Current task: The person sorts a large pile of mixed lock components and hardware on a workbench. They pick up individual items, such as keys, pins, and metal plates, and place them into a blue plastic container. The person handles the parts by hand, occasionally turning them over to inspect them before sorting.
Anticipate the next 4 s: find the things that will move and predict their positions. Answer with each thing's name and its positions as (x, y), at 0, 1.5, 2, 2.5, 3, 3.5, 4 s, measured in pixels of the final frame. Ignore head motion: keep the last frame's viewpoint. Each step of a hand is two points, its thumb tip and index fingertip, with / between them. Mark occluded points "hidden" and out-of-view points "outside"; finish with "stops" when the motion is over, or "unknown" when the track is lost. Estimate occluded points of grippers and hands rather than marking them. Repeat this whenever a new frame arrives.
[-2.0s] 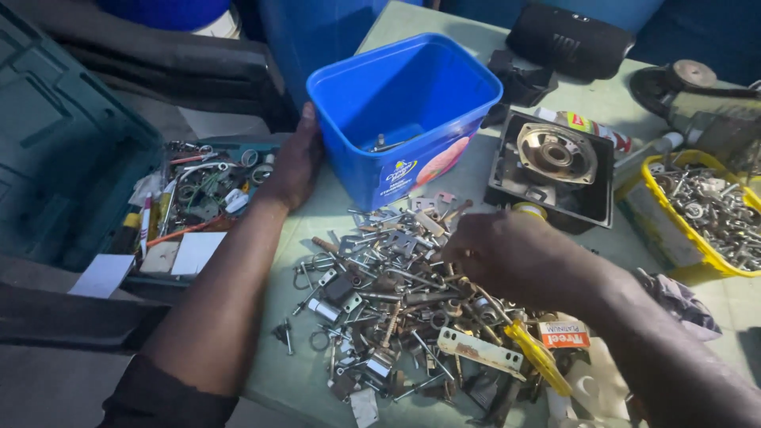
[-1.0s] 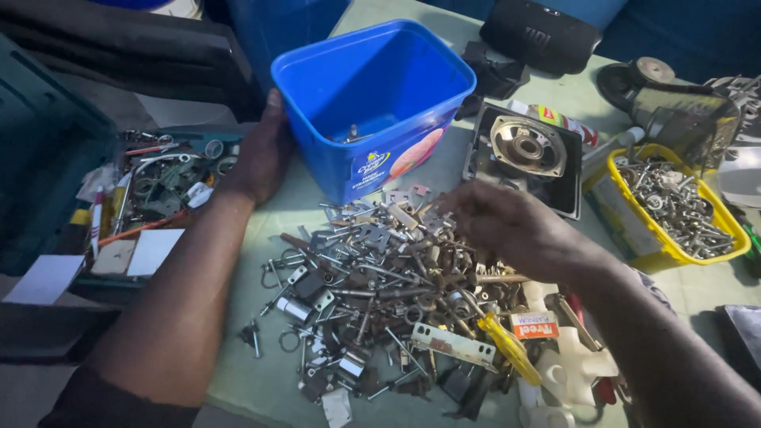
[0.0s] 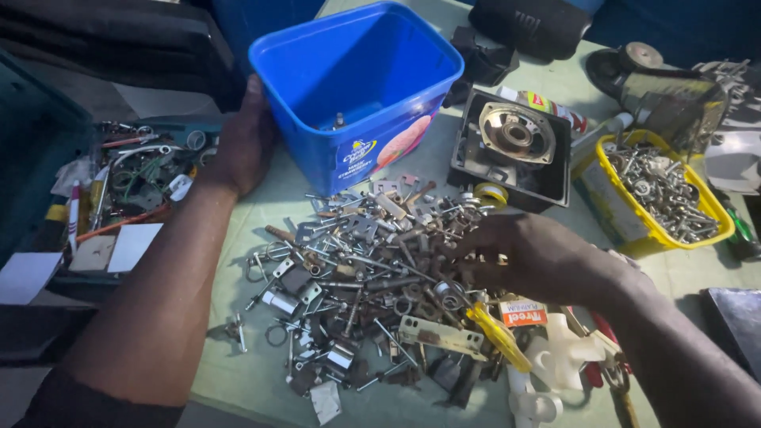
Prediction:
left hand: (253, 77)/(302, 74) (255, 72)/(295, 80) (254, 75)/(301, 71) (256, 74)/(305, 59) (256, 71)/(301, 57) (259, 71)/(306, 58) (248, 82)/(281, 79)
right hand: (466, 275)/(455, 263) (368, 34)/(365, 22) (508, 215)/(500, 210) (453, 258)/(445, 242) (470, 226)/(464, 221) (496, 193)/(476, 187) (487, 203)/(467, 211)

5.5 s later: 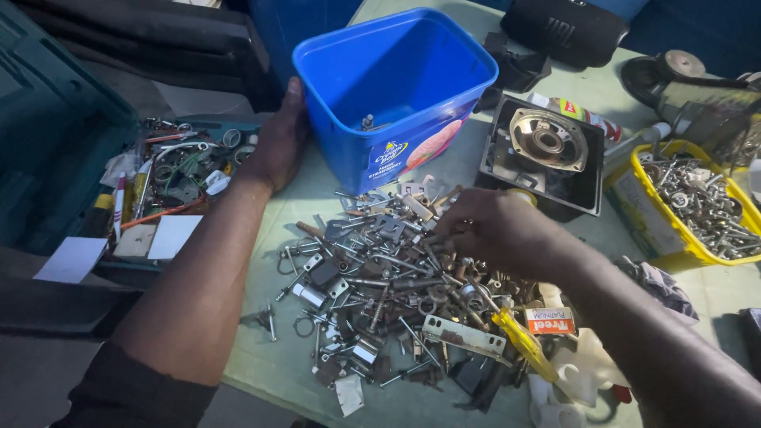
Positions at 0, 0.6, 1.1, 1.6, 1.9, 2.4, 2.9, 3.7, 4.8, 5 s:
bunch of white plastic fittings: (583, 374) (583, 374) (583, 374) (583, 374) (583, 374) (583, 374) (583, 374) (583, 374) (603, 368) (606, 365)
left hand: (294, 79)/(334, 78) (296, 75)/(335, 73) (298, 71)/(320, 73) (297, 80)/(320, 84) (291, 70)/(331, 77) (291, 75)/(323, 74) (292, 80)/(337, 87) (297, 92)/(326, 89) (305, 91)/(340, 62) (305, 90)/(339, 65)
right hand: (449, 244)/(438, 236) (435, 244)/(433, 246) (464, 215)/(449, 208) (474, 115)/(462, 107) (380, 68)/(371, 65) (393, 64)/(386, 71) (520, 284)/(507, 265) (637, 404)/(640, 401) (557, 405)/(606, 375) (552, 394)/(598, 362)

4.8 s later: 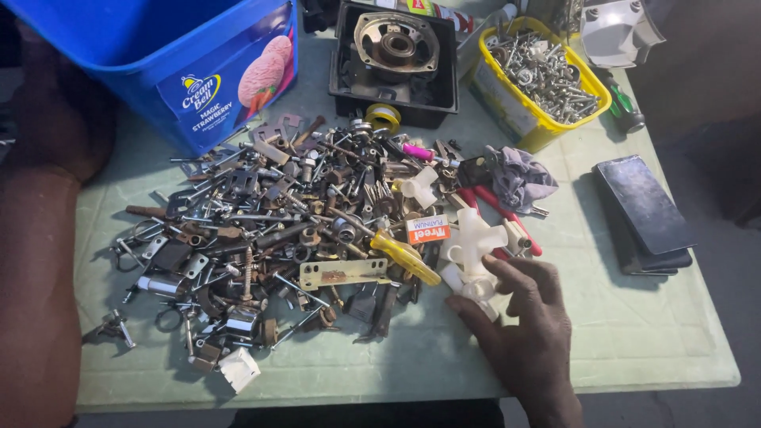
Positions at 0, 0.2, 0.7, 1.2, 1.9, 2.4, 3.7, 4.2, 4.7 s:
bunch of white plastic fittings: (473, 256) (474, 252) (477, 229) (481, 235) (565, 191) (535, 208) stops
orange and white Treet blade box: (428, 229) (428, 229) (428, 229) (425, 232) (435, 244) stops
long brass and dark metal piece: (529, 279) (529, 279) (529, 279) (529, 279) (529, 279) (537, 294) (428, 55) outside hidden
left hand: (25, 20)/outside (26, 19)/outside (23, 18)/outside (20, 18)/outside (22, 21)/outside (22, 20)/outside (7, 6)/(93, 26) outside/(91, 8) outside/(90, 6)
right hand: (453, 302)/(485, 260) (447, 294)/(475, 251) (441, 265)/(452, 233) (457, 272)/(467, 250) (546, 211)/(559, 190) (510, 228)/(512, 215) (431, 74)/(428, 67) outside outside

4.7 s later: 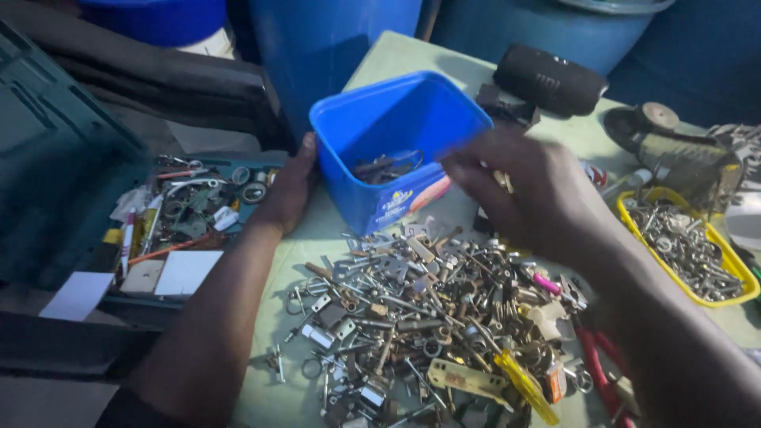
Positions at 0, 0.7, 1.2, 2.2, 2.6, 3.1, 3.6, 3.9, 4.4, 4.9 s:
yellow-handled screwdriver: (524, 385) (546, 392) (540, 372) stops
left hand: (310, 133)/(342, 132) (311, 144)/(322, 157) (315, 147)/(325, 155) (320, 151)/(324, 156) (323, 150)/(332, 162) stops
right hand: (455, 166)/(445, 166) (503, 335)/(495, 312) (482, 302)/(471, 292) (479, 290)/(474, 281) (451, 270)/(450, 265) (451, 250)/(448, 244) (462, 241)/(453, 242) (439, 279)/(427, 256) (462, 243)/(451, 239) (425, 260)/(415, 258)

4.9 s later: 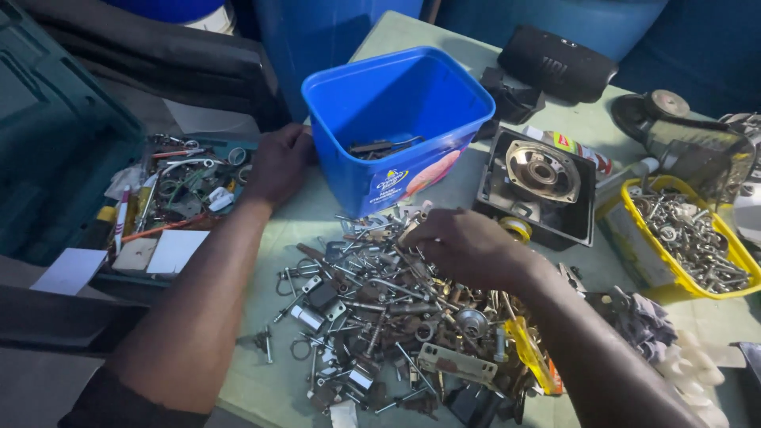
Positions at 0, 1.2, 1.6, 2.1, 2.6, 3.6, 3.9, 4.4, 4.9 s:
right hand: (416, 242)/(407, 240) (445, 236)/(436, 234) (422, 259)/(443, 240) (441, 69)/(443, 47) (434, 219)/(425, 217) (424, 202)/(421, 173) (408, 153)/(417, 142) (356, 279)/(351, 275) (405, 267)/(407, 281)

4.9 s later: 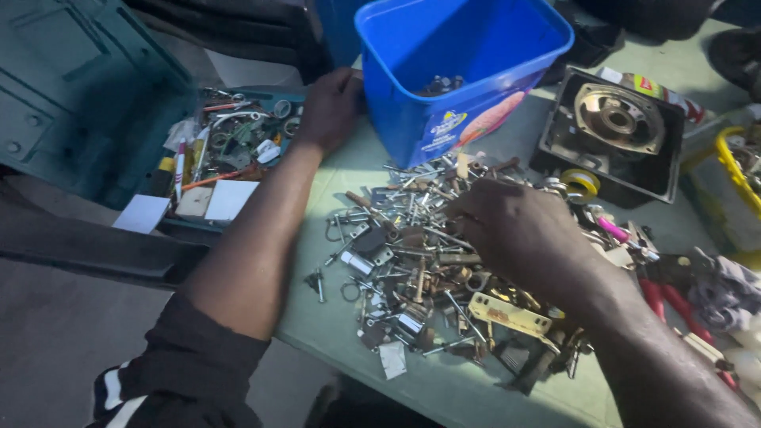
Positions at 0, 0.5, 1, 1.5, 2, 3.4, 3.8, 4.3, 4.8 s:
long silver bolt: hidden hidden hidden hidden hidden (510, 216) (518, 199) (505, 221) (519, 232)
left hand: (361, 73)/(370, 91) (363, 74)/(371, 89) (362, 73)/(371, 87) (354, 58)/(364, 52) (474, 182)/(471, 181) (517, 228)/(511, 218) (505, 203)/(525, 193) (507, 238)/(509, 222) (513, 240)/(509, 237)
right hand: (458, 212)/(459, 228) (432, 213)/(435, 217) (489, 207)/(470, 187) (587, 240)/(583, 214) (657, 260)/(639, 237) (690, 239)/(681, 214) (695, 240)/(677, 217) (668, 245)/(651, 222) (661, 243)/(645, 226)

